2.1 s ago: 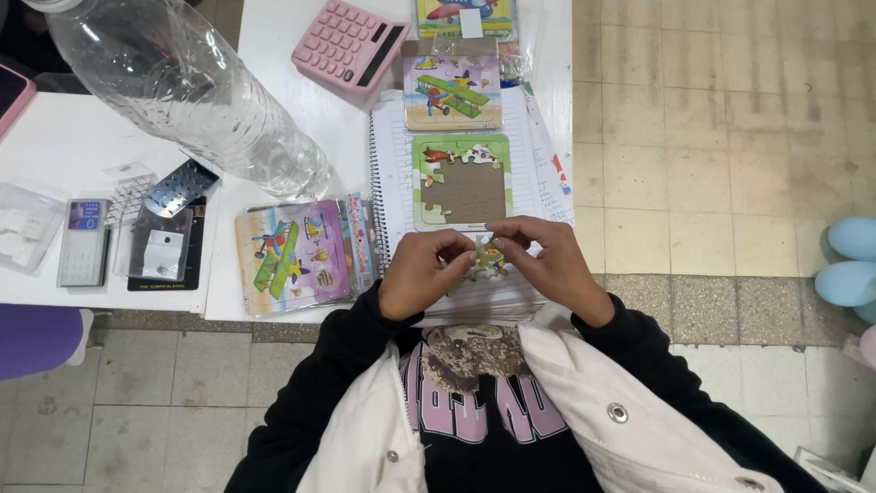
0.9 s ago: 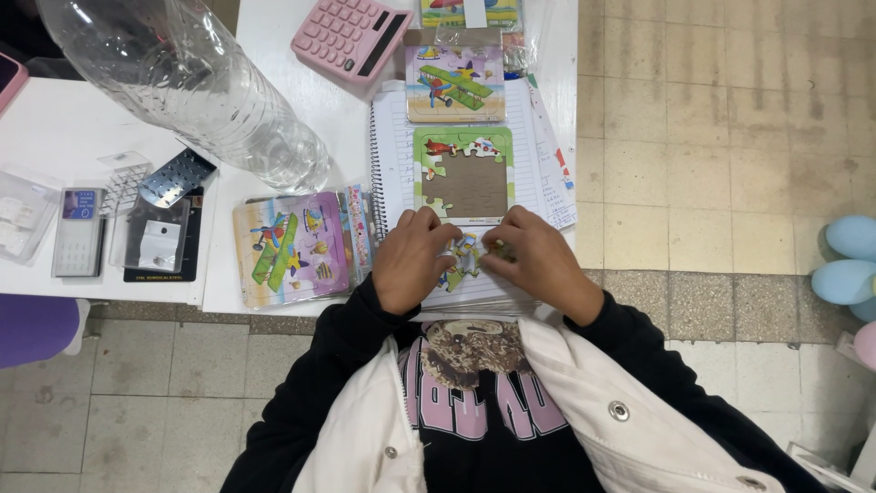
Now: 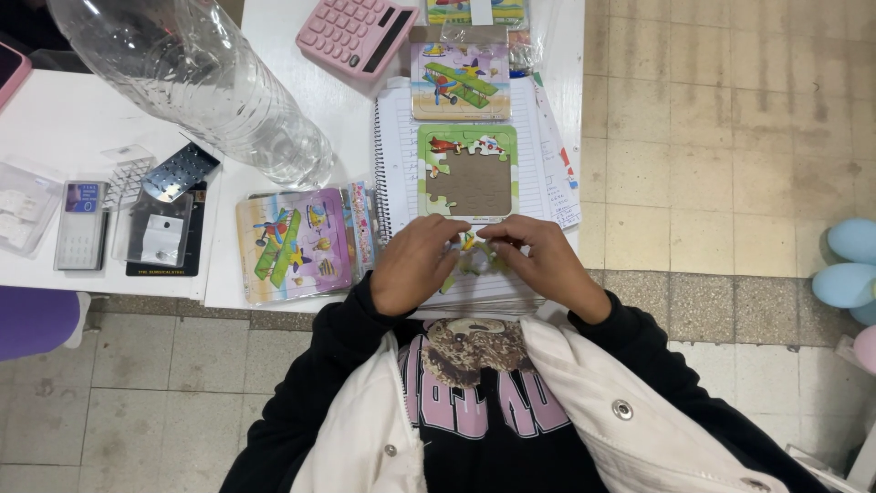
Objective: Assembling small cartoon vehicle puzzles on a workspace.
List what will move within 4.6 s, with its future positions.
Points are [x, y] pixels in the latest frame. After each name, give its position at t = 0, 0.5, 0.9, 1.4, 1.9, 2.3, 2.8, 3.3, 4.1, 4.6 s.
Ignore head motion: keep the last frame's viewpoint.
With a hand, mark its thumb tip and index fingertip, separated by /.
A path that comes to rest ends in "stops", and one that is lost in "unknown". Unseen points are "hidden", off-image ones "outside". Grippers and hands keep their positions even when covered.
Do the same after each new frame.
light green jigsaw piece: hidden hidden hidden hidden [480, 204] [463, 192] [458, 207] stops
left hand: [454, 256]/[464, 225] [474, 247]/[479, 219] [451, 247]/[451, 234] [438, 234]/[437, 224] [433, 241]/[438, 219] [440, 246]/[445, 217] [430, 251]/[446, 236] [434, 249]/[447, 232] [436, 253]/[447, 238] [443, 249]/[448, 237]
right hand: [493, 247]/[480, 231] [490, 244]/[483, 216] [487, 261]/[484, 239] [477, 279]/[477, 256] [490, 202]/[482, 193] [479, 194]/[472, 184] [474, 205]/[464, 190] [460, 202]/[452, 187] [465, 204]/[463, 193] [462, 202]/[464, 194]

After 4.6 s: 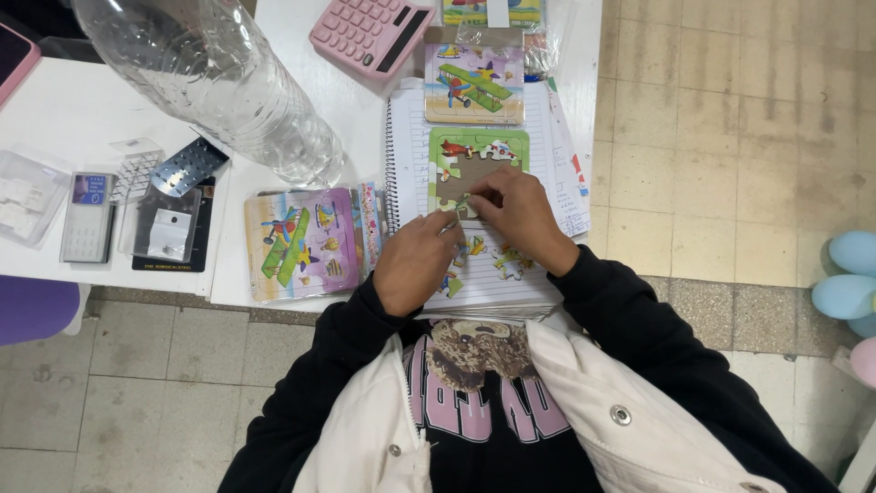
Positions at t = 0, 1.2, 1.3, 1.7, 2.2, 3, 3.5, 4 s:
light green jigsaw piece: [464, 208] [447, 194] [449, 193] [487, 177] [516, 181] [515, 242] [512, 237] hidden
left hand: [451, 249]/[457, 237] [442, 261]/[451, 245] [443, 263]/[451, 243] [454, 264]/[452, 243] [455, 260]/[457, 235] [434, 244]/[446, 220] [448, 263]/[457, 232] [448, 274]/[463, 232]
right hand: [472, 202]/[475, 194] [458, 194]/[442, 178] [463, 191]/[447, 177] [497, 176]/[482, 164] [526, 178]/[525, 170] [529, 233]/[521, 224] [537, 241]/[529, 230] [505, 274]/[514, 249]

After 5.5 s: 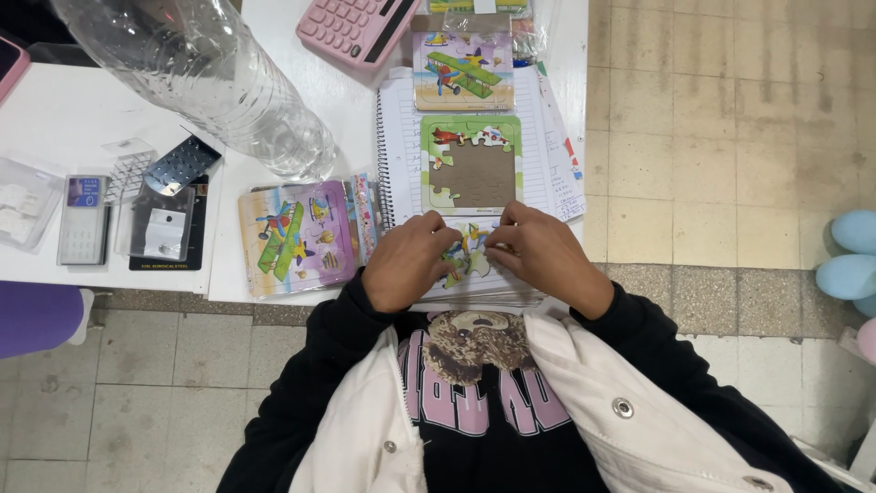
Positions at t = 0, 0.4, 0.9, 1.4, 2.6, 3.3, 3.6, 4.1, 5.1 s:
left hand: [448, 270]/[455, 241] [459, 260]/[457, 238] [458, 261]/[456, 238] [455, 261]/[457, 235] [425, 238]/[429, 207] [417, 255]/[418, 234] [421, 267]/[424, 239] [432, 269]/[438, 250] [436, 250]/[438, 239]
right hand: [488, 257]/[489, 244] [487, 252]/[494, 239] [487, 257]/[495, 244] [520, 229]/[519, 216] [544, 220]/[547, 225] [480, 274]/[459, 255] [484, 254]/[466, 223] [469, 276]/[472, 259] [502, 240]/[494, 227]

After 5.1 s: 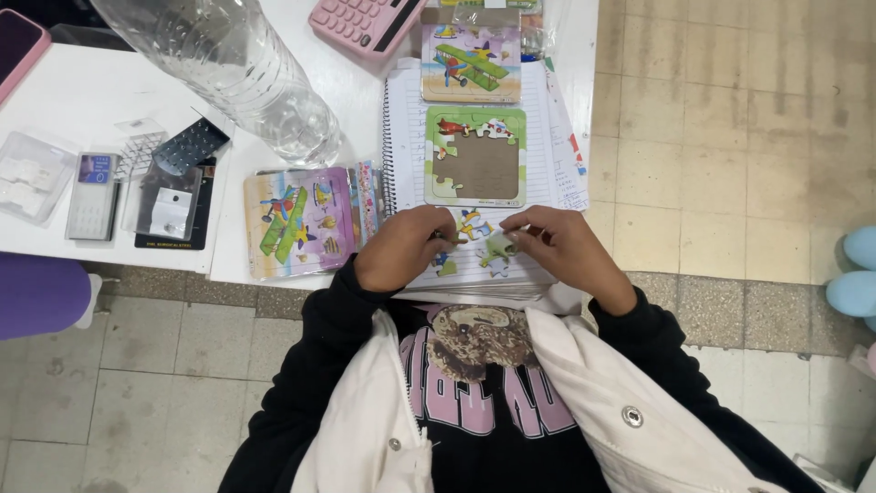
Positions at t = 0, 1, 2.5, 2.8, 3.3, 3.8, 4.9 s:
green jigsaw piece with brown back: hidden hidden [527, 265] [529, 261] [527, 268] [513, 279] hidden
left hand: [446, 246]/[449, 235] [446, 237]/[459, 223] [455, 237]/[459, 223] [458, 249]/[460, 232] [480, 267]/[475, 230] [478, 264]/[475, 236] [502, 283]/[512, 273]
right hand: [512, 238]/[505, 226] [510, 263]/[520, 250] [546, 264]/[547, 251] [546, 260]/[542, 235] [533, 292]/[527, 257] [555, 253]/[552, 246] [538, 261]/[535, 236]

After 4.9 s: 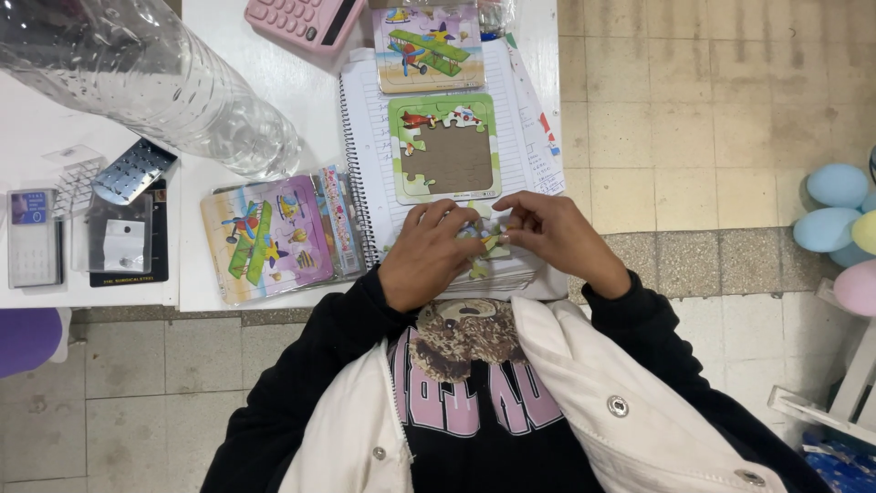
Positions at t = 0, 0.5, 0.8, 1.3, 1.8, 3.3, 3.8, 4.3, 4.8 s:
white and yellow jigsaw piece: [490, 241] [475, 172] [459, 148] [449, 112] [443, 105] [450, 110] stops
left hand: [467, 267]/[476, 256] [457, 194]/[456, 171] [448, 153]/[449, 141] [429, 137]/[433, 102] [427, 133]/[436, 98] [404, 176]/[416, 147] [384, 210]/[391, 196] [374, 251]/[378, 223] [367, 232]/[371, 208]
right hand: [503, 239]/[498, 213] [491, 170]/[488, 159] [468, 179]/[462, 153] [457, 149]/[457, 130] [453, 138]/[452, 115] [531, 165]/[521, 141] [485, 222]/[484, 199] [433, 248]/[432, 221] [437, 235]/[444, 223]

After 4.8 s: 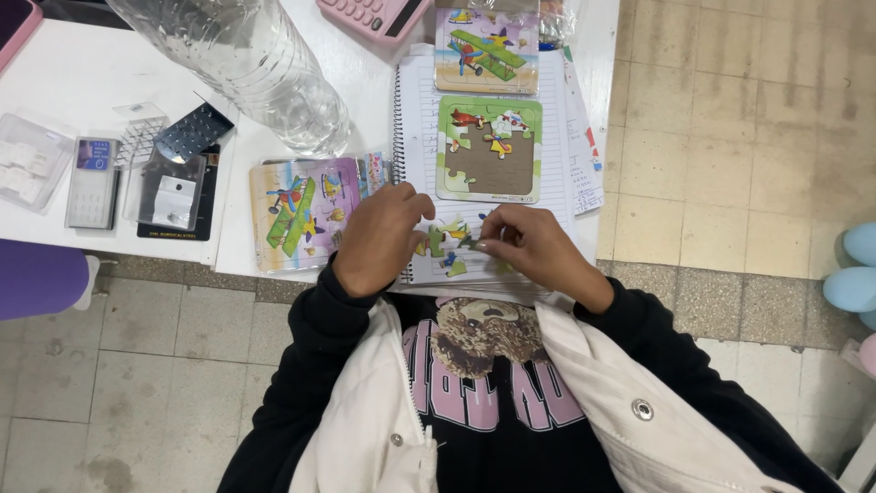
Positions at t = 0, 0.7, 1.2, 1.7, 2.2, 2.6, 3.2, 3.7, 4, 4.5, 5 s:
green patterned jigsaw piece: hidden hidden hidden hidden [496, 219] [545, 187] [536, 129] [533, 129] [539, 127] [534, 135] [532, 126]
brown-backed jigsaw piece: [472, 242] [507, 256] [508, 248] [503, 240] [498, 233] stops
left hand: [419, 239]/[426, 218] [431, 250]/[435, 229] [480, 258]/[489, 230] [481, 257]/[480, 240] [481, 226]/[479, 219] [505, 217]/[508, 201] [500, 178]/[514, 143] [498, 175]/[519, 137] [511, 181]/[516, 136] [513, 185]/[516, 138] [493, 186]/[504, 139]
right hand: [479, 249]/[487, 238] [513, 229]/[514, 219] [521, 260]/[521, 232] [504, 268]/[513, 244] [521, 282]/[512, 247] [546, 199]/[540, 182] [537, 136]/[543, 126] [533, 141]/[535, 129] [539, 142]/[546, 123] [539, 156]/[540, 140] [544, 191]/[543, 180]

